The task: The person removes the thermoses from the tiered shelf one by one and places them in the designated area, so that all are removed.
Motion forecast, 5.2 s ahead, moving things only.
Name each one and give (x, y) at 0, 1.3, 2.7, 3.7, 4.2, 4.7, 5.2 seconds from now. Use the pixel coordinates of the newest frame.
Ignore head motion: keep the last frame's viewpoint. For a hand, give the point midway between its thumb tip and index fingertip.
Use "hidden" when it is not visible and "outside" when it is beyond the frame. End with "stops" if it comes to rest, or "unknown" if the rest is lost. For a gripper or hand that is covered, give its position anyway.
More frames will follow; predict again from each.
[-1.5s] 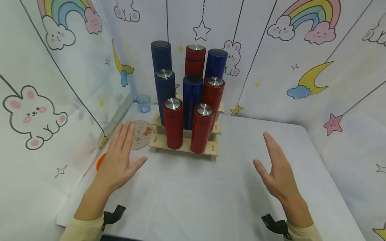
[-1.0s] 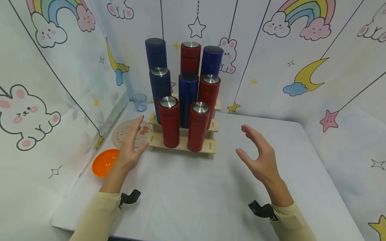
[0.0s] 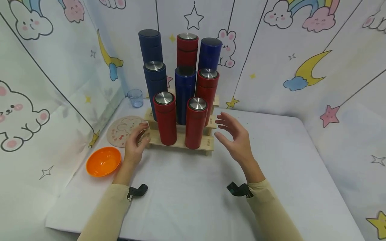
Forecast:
left hand: (148, 132) (150, 136) (151, 140) stops
right hand: (219, 123) (206, 127) (197, 134) stops

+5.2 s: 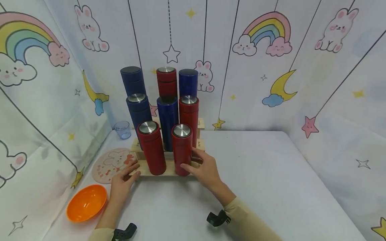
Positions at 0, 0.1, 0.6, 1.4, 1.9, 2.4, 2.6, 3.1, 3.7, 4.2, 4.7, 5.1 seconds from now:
red thermos with steel lid: (182, 150) (182, 150) (187, 146) (199, 138) (210, 132) (219, 128) (221, 127) (226, 127) (226, 126) (224, 128) (220, 132) (220, 134)
right hand: (185, 156) (184, 157) (189, 153) (201, 144) (212, 140) (220, 135) (223, 134) (227, 132) (228, 131) (226, 133) (222, 137) (222, 139)

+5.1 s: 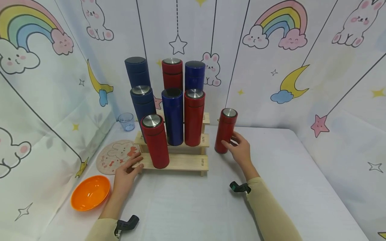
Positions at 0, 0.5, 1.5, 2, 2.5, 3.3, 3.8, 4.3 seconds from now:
right hand: (227, 135) (228, 135) (231, 131) (236, 126) (241, 122) (240, 120) (234, 122) (225, 125)

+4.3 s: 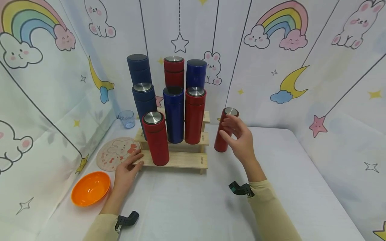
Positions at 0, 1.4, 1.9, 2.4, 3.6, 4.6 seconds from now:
right hand: (225, 124) (210, 126) (205, 125) (202, 124) (196, 124) (199, 126)

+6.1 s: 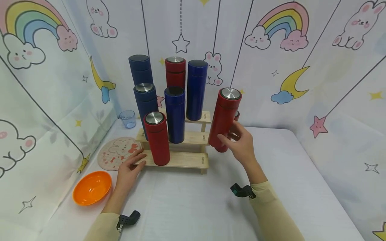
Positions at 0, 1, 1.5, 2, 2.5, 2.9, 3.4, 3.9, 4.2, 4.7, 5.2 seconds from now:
red thermos with steel lid: (224, 118) (243, 111) (251, 109) (258, 109) (257, 113) (255, 117) (252, 122) (248, 127) (246, 129) stops
right hand: (224, 128) (242, 121) (249, 119) (257, 117) (258, 121) (256, 124) (252, 129) (250, 133) (248, 136) stops

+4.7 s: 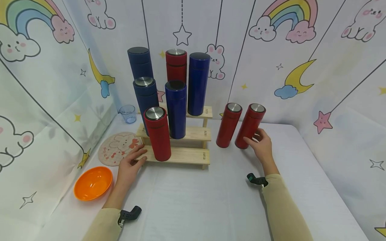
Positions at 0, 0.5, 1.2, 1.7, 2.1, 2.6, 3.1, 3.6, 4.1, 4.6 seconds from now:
right hand: (250, 132) (250, 132) (264, 121) (275, 113) (274, 110) (257, 114) (240, 118) (221, 121) (204, 121) (191, 125)

